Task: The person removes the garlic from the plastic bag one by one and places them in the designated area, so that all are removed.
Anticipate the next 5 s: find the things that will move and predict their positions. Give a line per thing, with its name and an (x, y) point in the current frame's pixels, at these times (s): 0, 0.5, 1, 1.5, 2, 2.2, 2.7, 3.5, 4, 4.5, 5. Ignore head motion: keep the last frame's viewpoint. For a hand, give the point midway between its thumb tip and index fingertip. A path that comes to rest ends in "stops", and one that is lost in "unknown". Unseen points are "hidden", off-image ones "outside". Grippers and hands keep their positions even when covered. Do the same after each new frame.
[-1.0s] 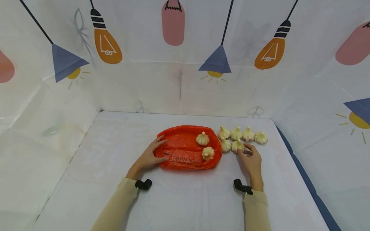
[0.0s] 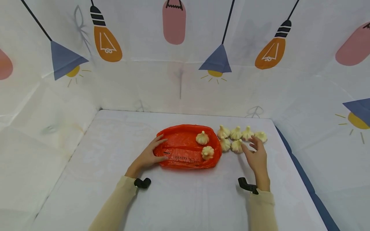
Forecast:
white garlic bulb: (208, 153) (208, 153) (208, 153) (208, 153) (205, 154) (204, 154) (199, 154) (193, 153) (189, 154) (182, 148) (180, 145)
right hand: (249, 141) (236, 131) (208, 129) (198, 140) (202, 149) (202, 151) (198, 154) (191, 150) (190, 155) (183, 149) (181, 146)

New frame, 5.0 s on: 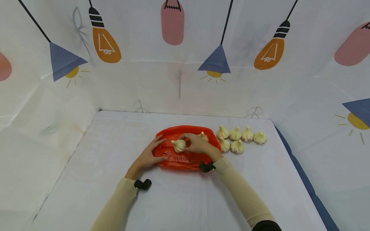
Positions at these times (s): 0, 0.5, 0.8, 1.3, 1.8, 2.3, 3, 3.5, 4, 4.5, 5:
white garlic bulb: (180, 146) (179, 147) (179, 147) (179, 147) (180, 148) (180, 148) (180, 148) (183, 144) (191, 135) (213, 132) (233, 131)
right hand: (180, 147) (178, 148) (178, 148) (178, 148) (180, 146) (177, 147) (179, 149) (182, 144) (190, 135) (214, 131) (235, 130)

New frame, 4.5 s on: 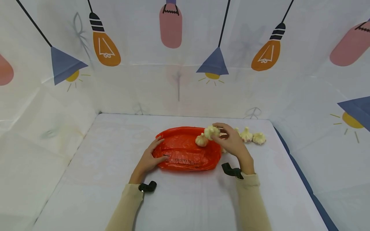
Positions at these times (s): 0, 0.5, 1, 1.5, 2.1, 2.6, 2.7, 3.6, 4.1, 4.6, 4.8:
white garlic bulb: (212, 133) (231, 131) (243, 136) (252, 141) (252, 148) (250, 147) stops
right hand: (213, 132) (234, 130) (246, 136) (257, 140) (257, 147) (254, 147) (254, 147) (257, 143) (253, 135) (230, 129) (218, 129)

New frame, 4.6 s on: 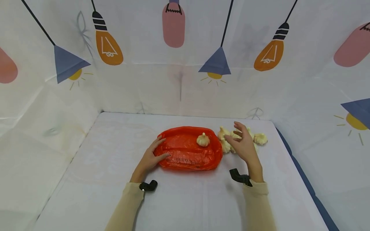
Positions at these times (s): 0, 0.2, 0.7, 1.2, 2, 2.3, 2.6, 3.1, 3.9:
white garlic bulb: (203, 140) (203, 140) (203, 140) (202, 139) (192, 142) (183, 143) stops
right hand: (231, 129) (220, 129) (201, 130) (197, 130) (193, 134) (182, 134) (180, 135) (185, 140) (185, 145)

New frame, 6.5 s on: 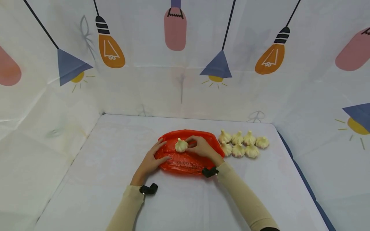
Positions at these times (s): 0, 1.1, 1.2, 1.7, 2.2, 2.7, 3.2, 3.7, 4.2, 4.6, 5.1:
white garlic bulb: (182, 146) (181, 145) (180, 145) (181, 145) (184, 143) (191, 137) (207, 130) (228, 128) (246, 133) (252, 138) (260, 141)
right hand: (185, 148) (182, 147) (182, 147) (182, 147) (186, 144) (192, 138) (210, 131) (233, 129) (253, 135) (259, 140) (267, 143)

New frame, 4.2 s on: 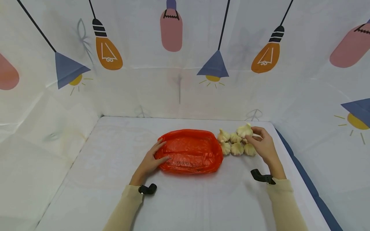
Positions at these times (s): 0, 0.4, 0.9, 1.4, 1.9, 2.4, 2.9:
white garlic bulb: (245, 132) (251, 136) (258, 139) (266, 143) (268, 146) (266, 151) (264, 151)
right hand: (251, 133) (257, 138) (265, 140) (272, 145) (275, 150) (272, 154) (271, 153)

